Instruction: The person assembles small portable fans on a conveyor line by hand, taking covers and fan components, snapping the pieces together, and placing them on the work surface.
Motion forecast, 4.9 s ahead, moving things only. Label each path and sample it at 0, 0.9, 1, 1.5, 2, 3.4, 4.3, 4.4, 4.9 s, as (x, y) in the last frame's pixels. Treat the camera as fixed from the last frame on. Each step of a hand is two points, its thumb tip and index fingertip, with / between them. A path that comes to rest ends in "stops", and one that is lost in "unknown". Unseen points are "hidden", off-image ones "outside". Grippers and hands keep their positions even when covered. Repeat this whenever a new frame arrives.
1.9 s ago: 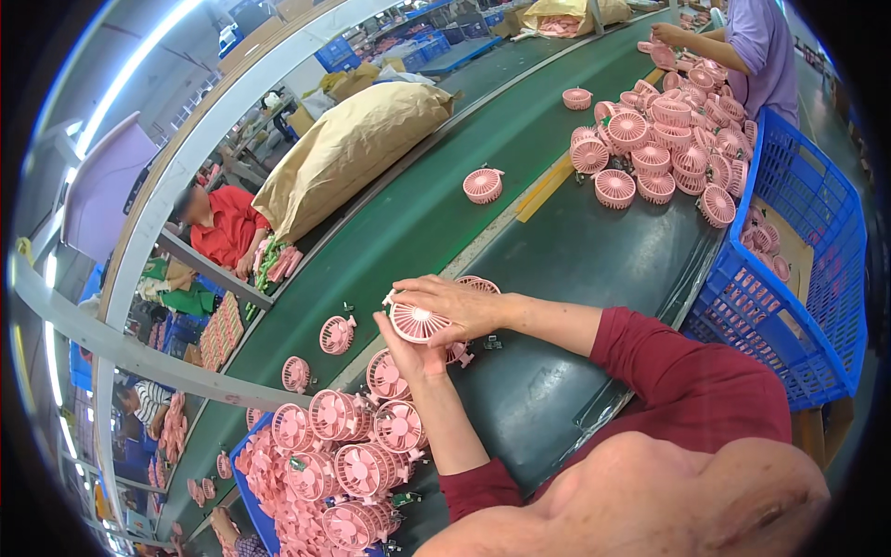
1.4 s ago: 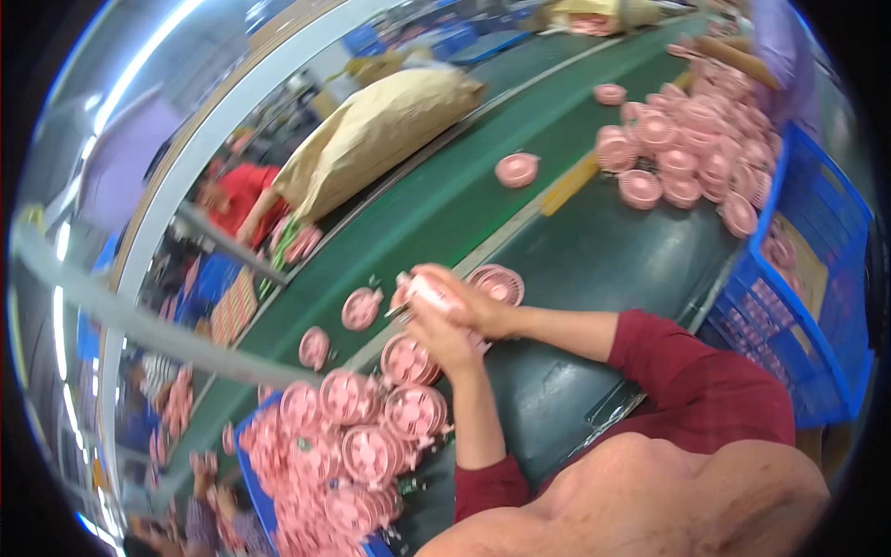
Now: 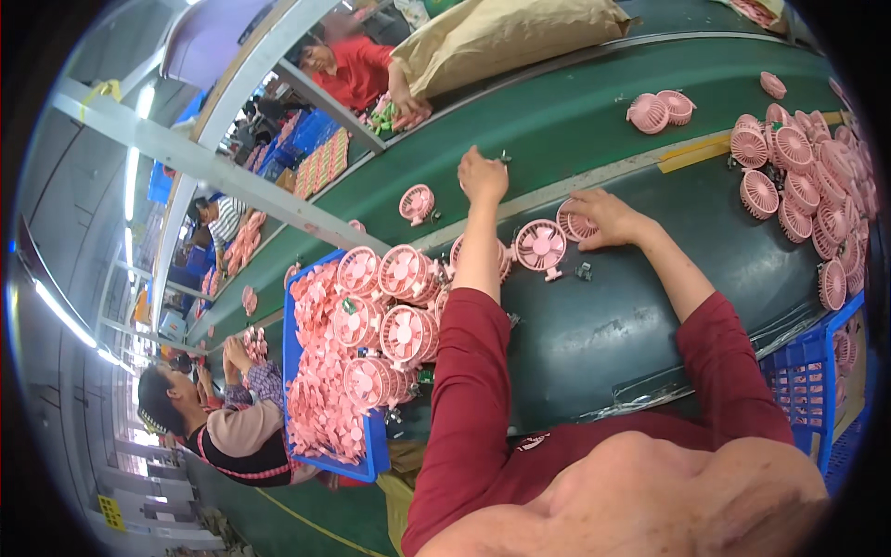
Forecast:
pink fan grille cover: (578, 219) (610, 159) (606, 162) (559, 217) (536, 215) (515, 215) (561, 185) (580, 160) (633, 119)
pink fan housing with blades: (469, 174) (562, 162) (575, 184) (540, 232) (510, 229) (489, 226) (552, 186) (571, 163) (632, 125)
pink fan housing with blades: (416, 203) (416, 203) (416, 203) (416, 203) (416, 203) (416, 203) (416, 203) (416, 203) (540, 155)
left hand: (498, 162)/(473, 147) (566, 169)/(567, 148) (582, 184)/(577, 156) (531, 186)/(566, 173) (527, 195)/(541, 190) (543, 200)/(541, 186) (578, 183)/(559, 168) (574, 168)/(556, 149) (541, 156)/(543, 141)
right hand: (585, 249)/(566, 208) (607, 155)/(604, 139) (605, 158)/(606, 136) (572, 205)/(556, 175) (557, 219)/(553, 175) (567, 216)/(555, 174) (581, 163)/(563, 165) (591, 142)/(587, 137) (596, 249)/(578, 215)

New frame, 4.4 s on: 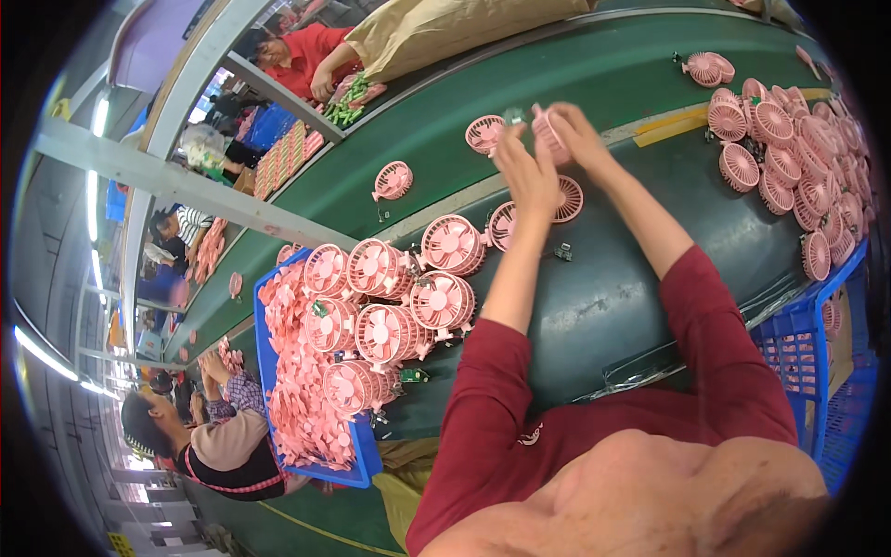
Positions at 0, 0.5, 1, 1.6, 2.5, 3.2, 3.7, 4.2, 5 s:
pink fan grille cover: (555, 135) (676, 83) stops
pink fan housing with blades: (546, 138) (674, 89) stops
pink fan grille cover: (562, 199) (555, 197) (562, 128) (529, 178) (608, 101) stops
pink fan housing with blades: (486, 135) (502, 135) (524, 133) (519, 187) (612, 109) stops
pink fan housing with blades: (393, 180) (393, 180) (393, 180) (393, 180) (440, 149) (478, 154) (454, 146) (432, 229) (444, 236)
pink fan housing with blades: (507, 226) (507, 226) (507, 226) (507, 226) (507, 226) (521, 209) (525, 206) (523, 198) (537, 193)
left hand: (542, 144)/(522, 124) (503, 133)/(505, 118) (500, 123)/(509, 122) (491, 163)/(517, 148) (479, 128)/(457, 118) (460, 152)/(445, 145) (432, 133)/(424, 133) (414, 215)/(411, 210) (396, 409)/(397, 399)
right hand: (557, 116)/(552, 111) (568, 226)/(548, 192) (563, 127)/(556, 118) (524, 199)/(515, 149) (546, 167)/(540, 143) (523, 192)/(517, 186) (519, 186)/(514, 183) (521, 179)/(515, 174) (538, 175)/(534, 171)

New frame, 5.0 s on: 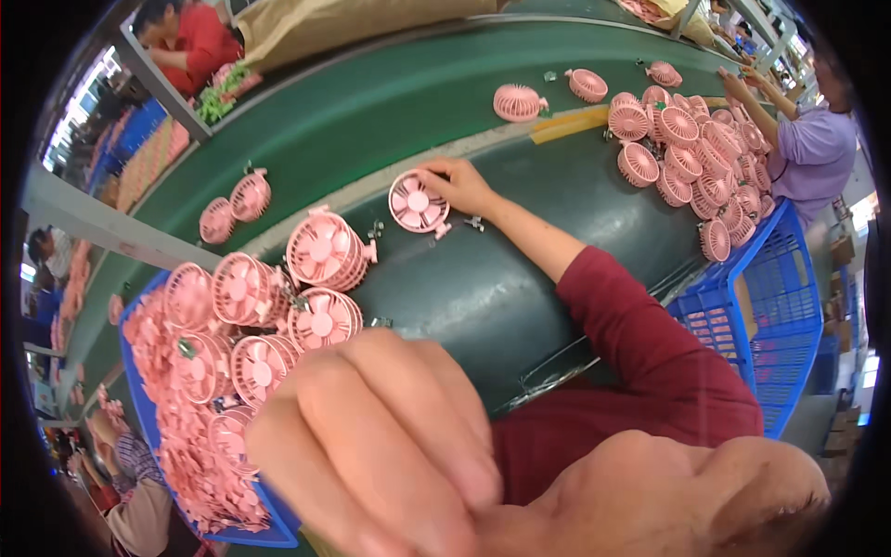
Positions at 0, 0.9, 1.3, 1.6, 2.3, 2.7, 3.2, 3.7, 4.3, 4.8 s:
pink fan housing with blades: (419, 201) (404, 215) (403, 212) (403, 212) (403, 212) (405, 213) (405, 212) (403, 214) (398, 129) (376, 124)
pink fan housing with blades: (249, 196) (249, 196) (249, 196) (249, 196) (249, 196) (249, 196) (249, 196) (249, 196) (249, 196) (343, 152)
left hand: (377, 555)/(371, 542) (209, 509)/(212, 526) (204, 489)/(201, 502) (200, 480)/(192, 490) (215, 466)/(200, 468) (226, 455)/(207, 453) (246, 442)/(219, 437) (213, 485)/(182, 480) (507, 291)/(510, 284) (506, 290)/(509, 284)
right hand: (420, 180)/(414, 177) (419, 183)/(412, 181) (420, 182)/(412, 180) (418, 182)/(412, 180) (418, 181)/(411, 179) (419, 182)/(413, 180) (420, 183)/(414, 180) (424, 182)/(419, 177) (410, 111)/(405, 112) (390, 118)/(382, 102)

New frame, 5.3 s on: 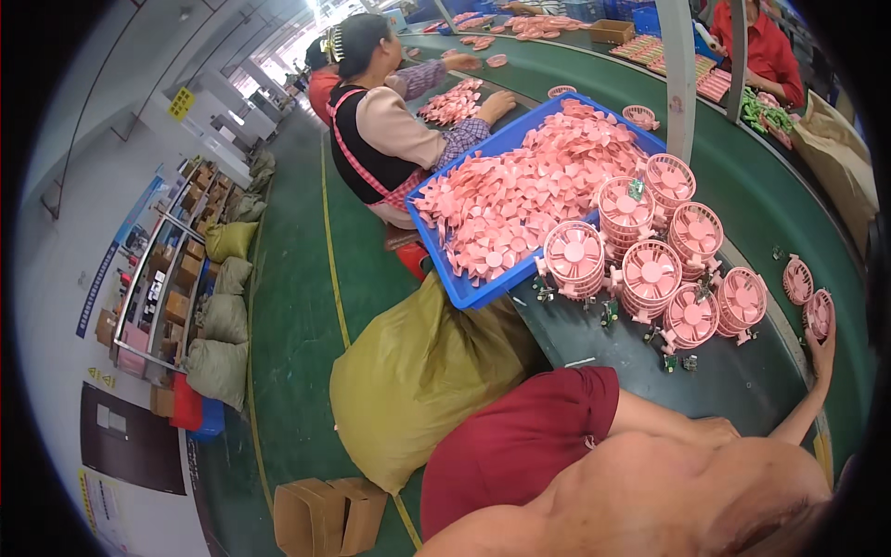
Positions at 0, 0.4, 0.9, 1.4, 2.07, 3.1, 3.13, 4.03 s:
pink fan housing with blades: (820, 315) (824, 307) (830, 314) (831, 289) (830, 306) (711, 295) (712, 298) (719, 316)
pink fan housing with blades: (813, 317) (817, 311) (822, 317) (825, 296) (822, 306) (697, 307) (698, 310) (698, 320)
pink fan housing with blades: (796, 281) (796, 281) (796, 281) (796, 281) (814, 306) (688, 316) (689, 319) (685, 322)
left hand: (722, 458)/(727, 460) (723, 458)/(726, 460) (717, 465)/(721, 467) (718, 460)/(722, 461) (719, 463)/(723, 462) (718, 462)/(726, 457) (718, 462)/(726, 457) (699, 465)/(712, 460)
right hand: (806, 331)/(823, 297) (809, 314)/(833, 299) (816, 317)/(836, 308) (814, 297)/(839, 288) (813, 309)/(836, 300) (706, 343)/(718, 280) (709, 345)/(718, 282) (749, 340)/(772, 303)

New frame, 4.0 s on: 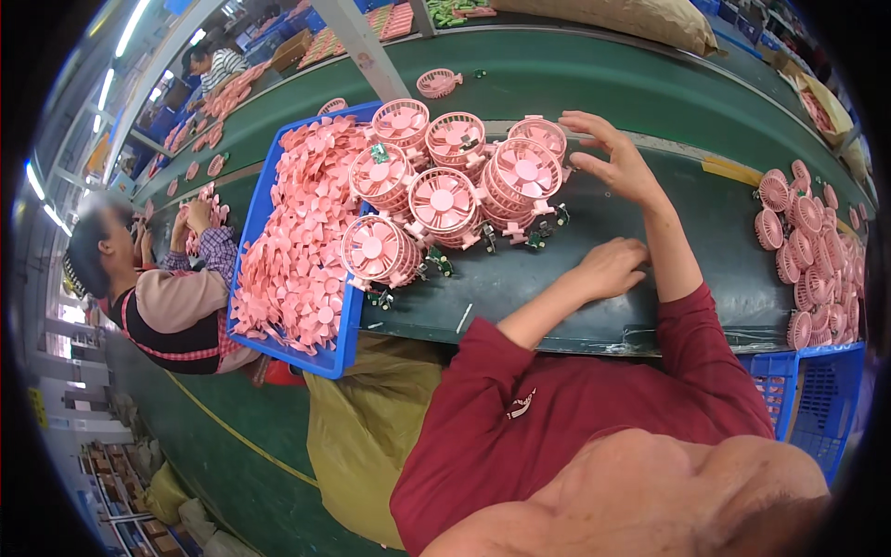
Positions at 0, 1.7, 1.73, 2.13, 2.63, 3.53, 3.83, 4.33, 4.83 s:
left hand: (636, 276)/(641, 263) (655, 262)/(660, 264) (654, 257)/(660, 258) (654, 260)/(664, 252) (657, 263)/(663, 259) (662, 261)/(671, 253) (660, 267)/(668, 264) (663, 261)/(665, 262) (666, 254)/(662, 258)
right hand: (570, 163)/(561, 122) (606, 131)/(601, 128) stops

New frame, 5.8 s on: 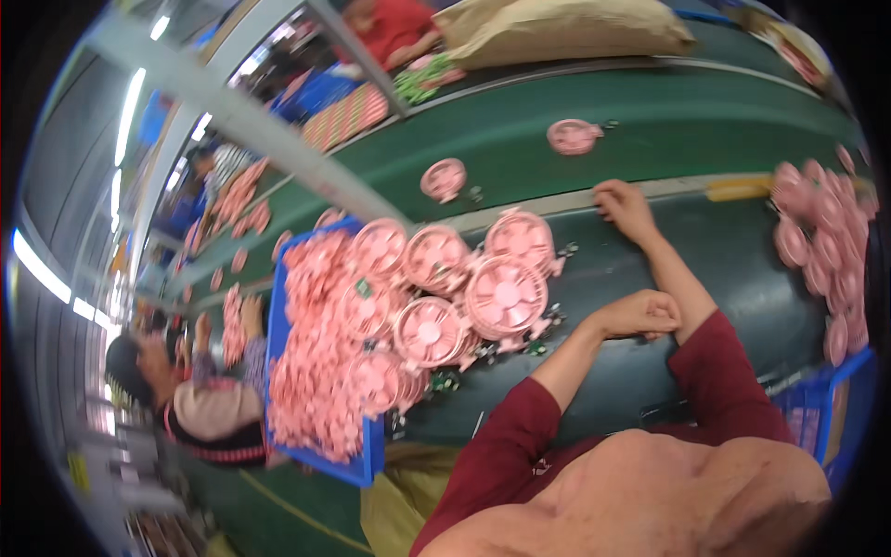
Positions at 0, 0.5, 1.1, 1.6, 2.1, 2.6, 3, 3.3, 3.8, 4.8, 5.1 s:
pink fan housing with blades: (572, 136) (572, 136) (572, 136) (572, 136) (572, 136) (572, 136) (572, 136) (572, 136) (572, 136) (682, 127) (631, 114)
right hand: (598, 195)/(593, 193) (589, 199)/(582, 196) (587, 199)/(582, 197) (585, 199)/(582, 197) (585, 198)/(581, 197) (586, 199)/(581, 197) (586, 199)/(582, 197) (586, 199)/(581, 197) (586, 199)/(581, 197) (668, 131)/(681, 110) (621, 129)/(628, 101)

